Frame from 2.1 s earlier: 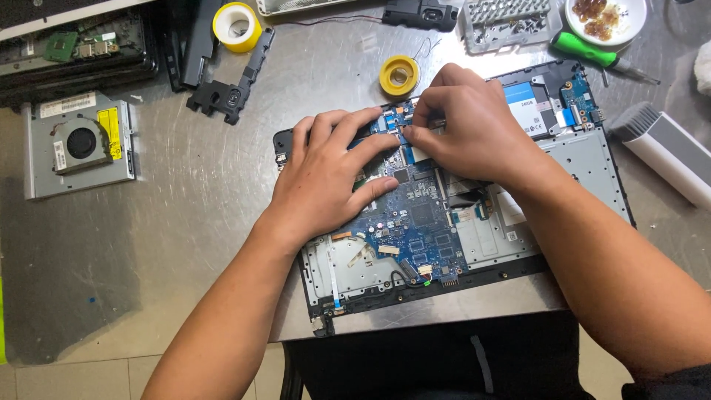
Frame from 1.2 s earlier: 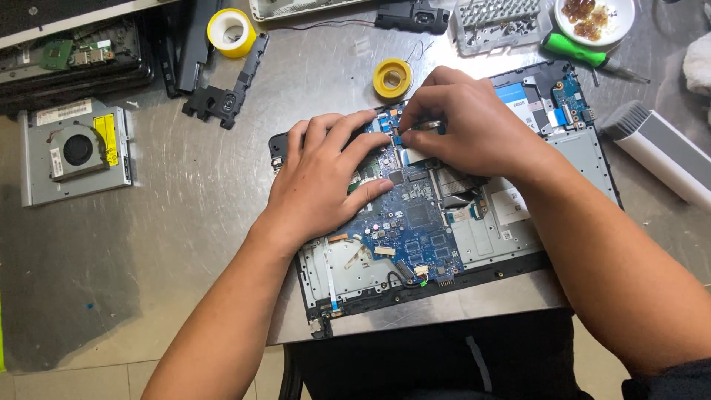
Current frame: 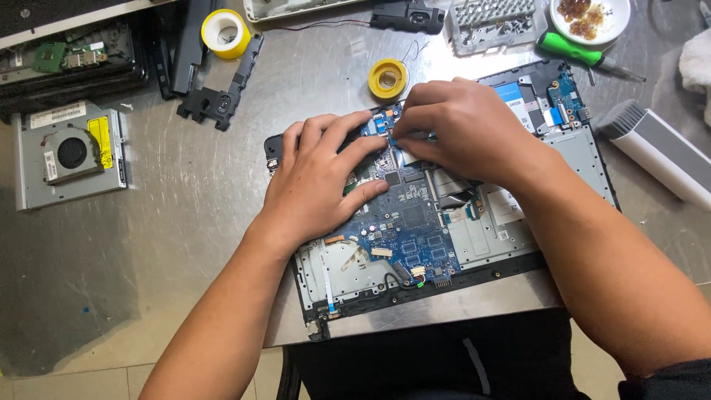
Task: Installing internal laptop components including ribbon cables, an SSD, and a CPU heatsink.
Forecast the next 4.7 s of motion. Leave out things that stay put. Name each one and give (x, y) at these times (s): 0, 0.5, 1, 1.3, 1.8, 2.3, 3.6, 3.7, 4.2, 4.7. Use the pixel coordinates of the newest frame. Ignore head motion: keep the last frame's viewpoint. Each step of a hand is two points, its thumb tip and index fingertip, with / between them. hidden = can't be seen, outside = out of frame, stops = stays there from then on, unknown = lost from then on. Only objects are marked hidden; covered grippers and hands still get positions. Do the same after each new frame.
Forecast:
left hand: (385, 187)/(382, 143) (385, 187)/(384, 144) (385, 186)/(384, 146) (385, 186)/(384, 146) (385, 186)/(384, 143) (385, 186)/(387, 146) (387, 185)/(384, 123) (387, 186)/(386, 126) (386, 184)/(395, 142) (387, 185)/(397, 142)
right hand: (398, 141)/(398, 136) (398, 141)/(398, 135) (401, 142)/(400, 137) (412, 117)/(412, 112) (419, 134)/(417, 128) (429, 131)/(403, 139) (479, 90)/(471, 77) (482, 104)/(481, 77) (459, 130)/(474, 90) (447, 132)/(473, 91)

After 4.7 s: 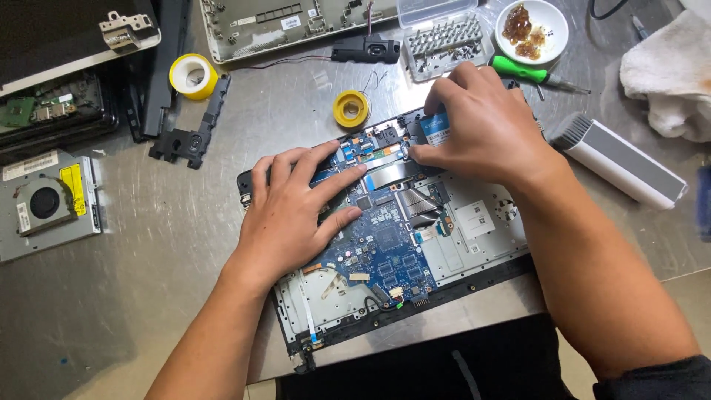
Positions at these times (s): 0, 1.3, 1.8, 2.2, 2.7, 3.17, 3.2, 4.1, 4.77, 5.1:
right hand: (411, 155)/(432, 115) (460, 103)/(452, 87) (437, 146)/(428, 119) (429, 168)/(422, 141) (428, 171)/(425, 144) (406, 186)/(387, 180) (408, 185)/(391, 179) (412, 184)/(396, 178) (401, 182)/(389, 170) (393, 180)/(391, 171)

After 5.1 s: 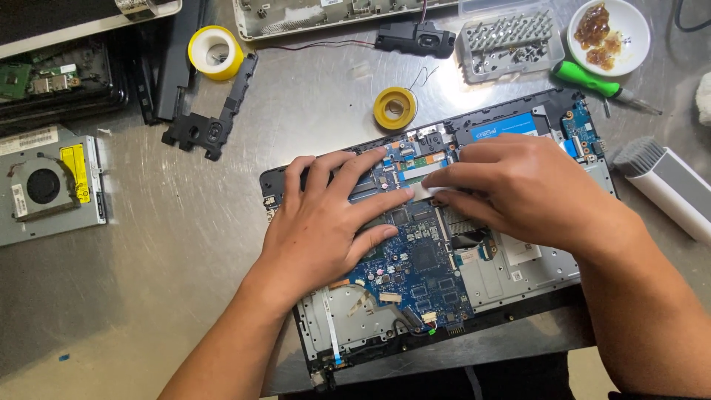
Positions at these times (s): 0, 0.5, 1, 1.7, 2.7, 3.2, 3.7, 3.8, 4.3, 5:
left hand: (392, 231)/(409, 194) (393, 233)/(397, 182) (369, 201)/(356, 142) (241, 141)/(200, 95) (201, 141)/(202, 183) (194, 105)/(189, 135) (144, 111)/(150, 134) (152, 112)/(157, 132) (164, 112)/(168, 131) (163, 116)/(161, 123)
right hand: (438, 197)/(434, 186) (450, 181)/(437, 151) (496, 161)/(482, 136) (507, 121)/(509, 85) (517, 119)/(501, 150) (557, 110)/(536, 143) (527, 106)/(513, 138) (486, 68)/(476, 103) outside outside

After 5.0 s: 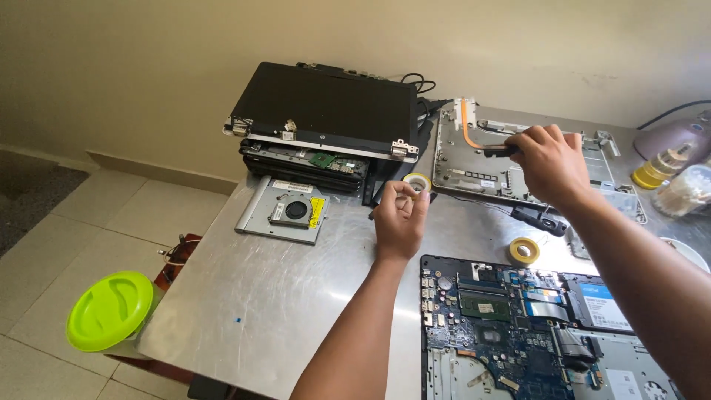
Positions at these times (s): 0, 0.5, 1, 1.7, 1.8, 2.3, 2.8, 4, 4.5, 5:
copper heat pipe CPU heatsink: (471, 142) (482, 243) (511, 263) (520, 261) (521, 260) (574, 241) (574, 202) (528, 257) (492, 239) (507, 260)
left hand: (425, 194)/(415, 198) (457, 201)/(458, 213) (486, 214)/(488, 211) (485, 218)/(485, 212) (486, 221)/(486, 213) (523, 253)/(519, 240) (509, 239)/(495, 209) (536, 260)/(518, 214) (542, 267)/(539, 227) (505, 258)/(497, 195)
right hand: (513, 154)/(508, 143) (540, 261)/(532, 237) (572, 265)/(565, 247) (597, 267)/(594, 230) (604, 264)/(598, 229) (629, 249)/(647, 242) (623, 265)/(653, 263) (585, 327)/(564, 316) (548, 290)/(562, 267) (571, 269)/(577, 267)

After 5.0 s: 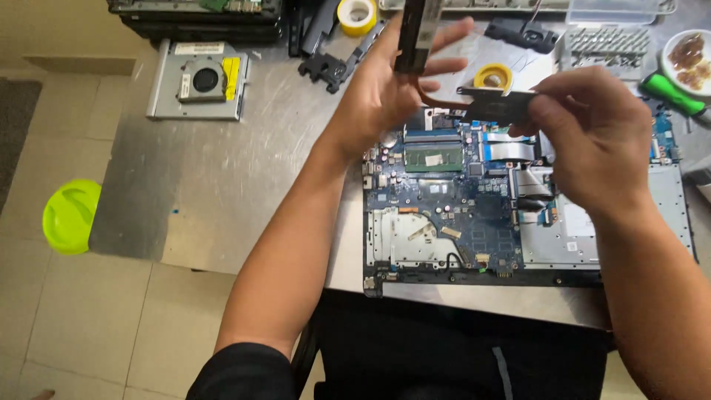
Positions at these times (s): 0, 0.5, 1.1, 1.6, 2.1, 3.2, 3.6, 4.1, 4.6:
copper heat pipe CPU heatsink: (435, 102) (421, 130) (441, 152) (419, 154) (400, 168) (409, 170) (417, 174) (422, 158) (443, 72)
left hand: (416, 100)/(427, 0) (386, 46)/(394, 29) (423, 62)/(428, 53) (390, 33)/(407, 33) (404, 51)/(416, 53) (390, 67)/(394, 40) (403, 94)/(418, 72) (403, 56)/(422, 49) (384, 41)/(424, 57)
right hand: (531, 100)/(538, 96) (518, 114)/(520, 111) (530, 101)/(532, 105) (494, 148)/(487, 110) (462, 196)/(462, 155) (479, 187)/(478, 150) (487, 172)/(482, 134) (491, 145)/(488, 98) (527, 100)/(518, 122)

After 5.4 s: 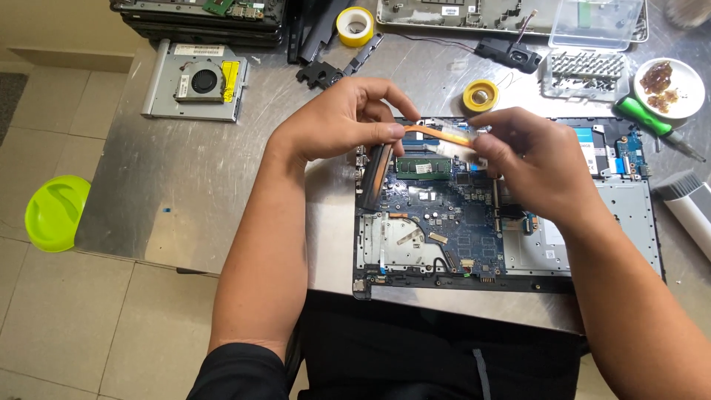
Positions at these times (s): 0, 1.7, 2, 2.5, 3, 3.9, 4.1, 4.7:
copper heat pipe CPU heatsink: (420, 130) (387, 192) stops
right hand: (473, 142)/(472, 132) (436, 207)/(440, 188) (433, 208)/(442, 190) (430, 207)/(422, 191) (432, 201)/(423, 189) (454, 208)/(450, 181) (453, 212)/(448, 182) (451, 202)/(450, 182)

